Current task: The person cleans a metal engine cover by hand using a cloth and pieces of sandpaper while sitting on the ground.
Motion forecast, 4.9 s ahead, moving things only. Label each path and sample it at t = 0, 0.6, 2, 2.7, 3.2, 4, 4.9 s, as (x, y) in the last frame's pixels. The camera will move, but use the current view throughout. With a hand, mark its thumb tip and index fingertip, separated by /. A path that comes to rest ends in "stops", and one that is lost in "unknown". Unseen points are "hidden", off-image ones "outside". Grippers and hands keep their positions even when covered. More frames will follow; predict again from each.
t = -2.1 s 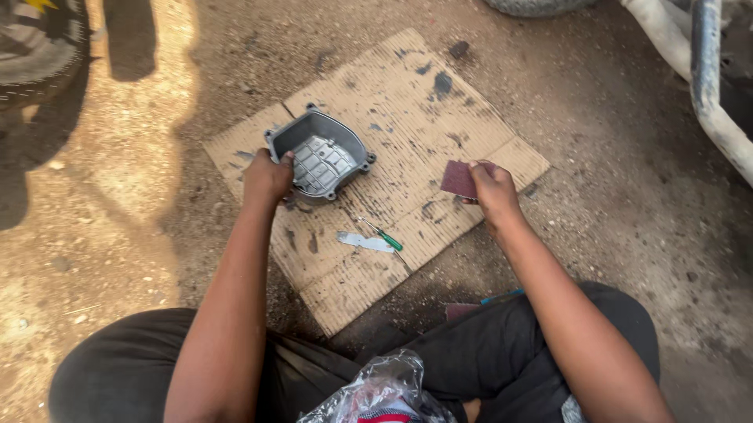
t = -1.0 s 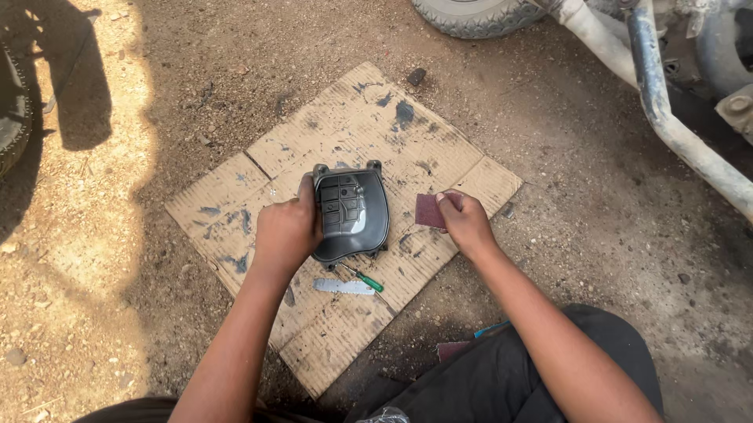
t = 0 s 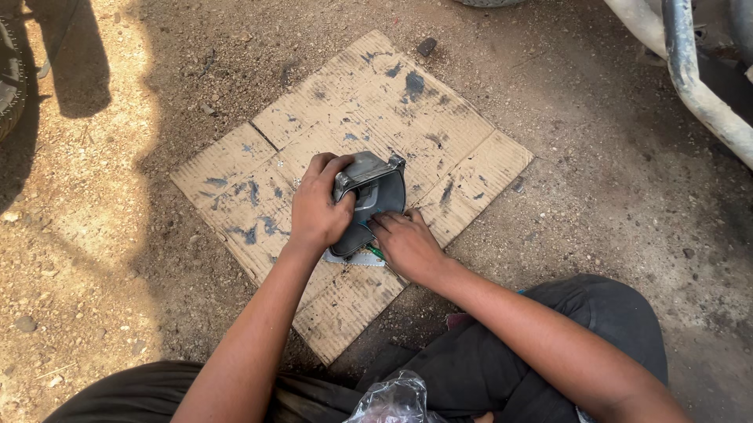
maroon sandpaper piece: (376, 220) (377, 209) (366, 213) (371, 208) (399, 239) (411, 203) (411, 203)
small green-handled screwdriver: (374, 250) (374, 250) (374, 250) (374, 250) (374, 250) (395, 255) (404, 216)
left hand: (349, 196)/(348, 160) (346, 203)/(335, 164) (343, 206)/(335, 166) (355, 200)/(331, 164) (351, 200)/(327, 153) (354, 191)/(341, 155) (360, 200)/(345, 156)
right hand: (379, 239)/(372, 221) (403, 234)/(382, 206) (398, 239)/(387, 212) (400, 228)/(391, 199) (432, 244)/(410, 228) (412, 260)/(410, 247) (399, 227)/(429, 231)

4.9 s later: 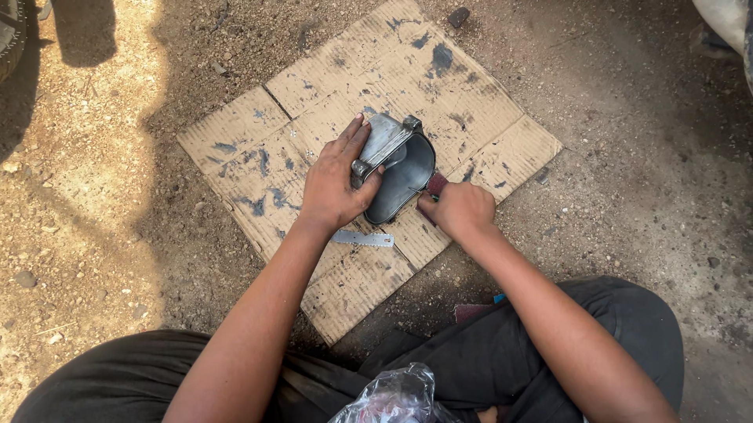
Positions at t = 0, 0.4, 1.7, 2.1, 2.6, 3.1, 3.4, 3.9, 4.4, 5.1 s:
right hand: (415, 205)/(446, 212) (408, 212)/(436, 220) (398, 210)/(421, 230) (392, 214)/(415, 237) (426, 193)/(448, 223) (410, 203)/(432, 233) (406, 219)/(431, 247) (428, 193)/(445, 225) (402, 215)/(427, 244) (404, 210)/(425, 233)

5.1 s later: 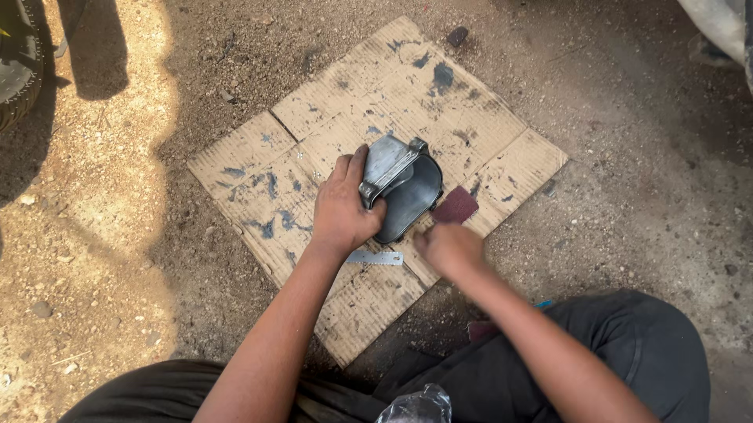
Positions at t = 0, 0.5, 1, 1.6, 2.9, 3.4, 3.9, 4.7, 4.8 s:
small green-handled screwdriver: hidden hidden hidden hidden hidden (431, 210) (445, 201) hidden hidden
right hand: (413, 227)/(434, 249) (421, 216)/(442, 244) (398, 237)/(421, 251) (407, 225)/(430, 241) (405, 244)/(419, 258) (435, 216)/(456, 233) (449, 210)/(454, 199) (410, 230)/(417, 233) (426, 210)/(431, 217)

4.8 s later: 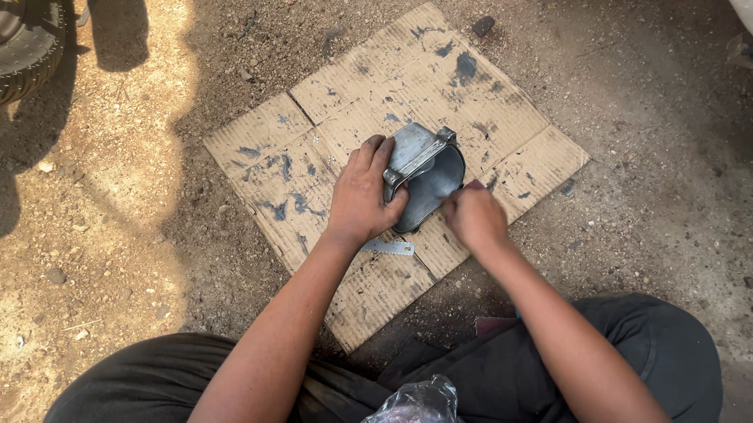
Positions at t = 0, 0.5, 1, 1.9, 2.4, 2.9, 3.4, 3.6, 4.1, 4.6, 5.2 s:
right hand: (442, 206)/(446, 213) (443, 211)/(452, 222) (441, 207)/(449, 221) (434, 220)/(436, 231) (433, 216)/(438, 227) (442, 215)/(444, 220) (440, 212)/(441, 218) (429, 223)/(432, 227) (442, 206)/(443, 210) (426, 218)/(428, 225) (453, 199)/(454, 203)

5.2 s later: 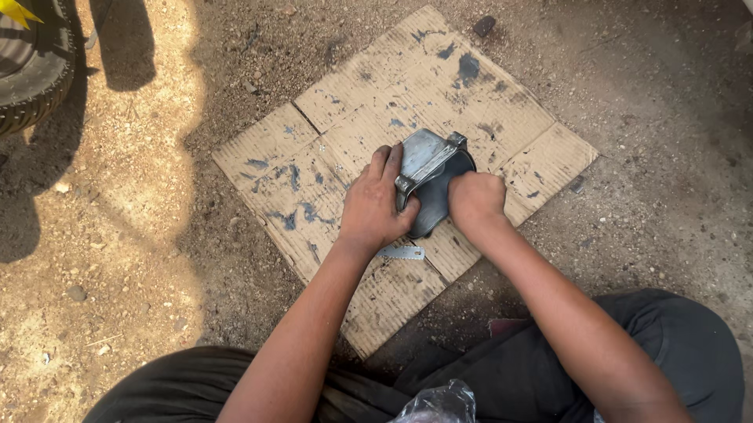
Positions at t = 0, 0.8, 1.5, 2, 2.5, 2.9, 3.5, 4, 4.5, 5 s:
right hand: (456, 200)/(458, 203) (462, 226)/(455, 212) (432, 238)/(432, 242) (448, 208)/(442, 206) (440, 215)/(433, 215) (445, 207)/(439, 202) (448, 213)/(447, 216) (433, 219)/(426, 219) (435, 218)/(427, 217) (443, 200)/(438, 201)

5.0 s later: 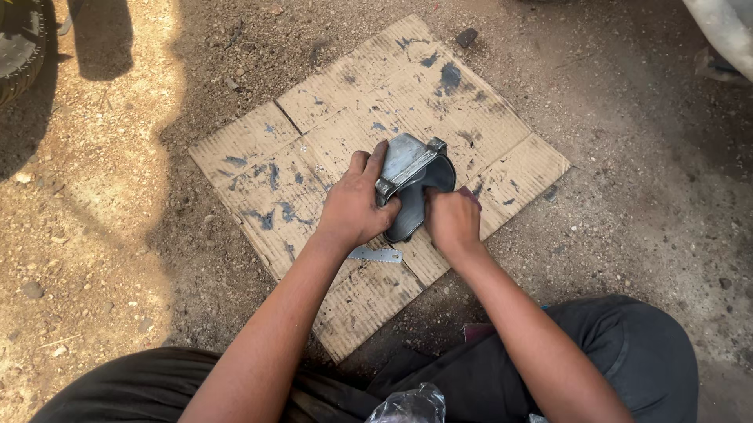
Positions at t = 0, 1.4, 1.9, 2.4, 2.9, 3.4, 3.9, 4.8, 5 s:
right hand: (428, 205)/(422, 206) (416, 215)/(409, 215) (412, 231)/(408, 233) (416, 215)/(418, 218) (433, 205)/(428, 192) (435, 206)/(433, 200) (405, 218)/(413, 219) (412, 241)/(413, 237) (438, 218)/(442, 220)

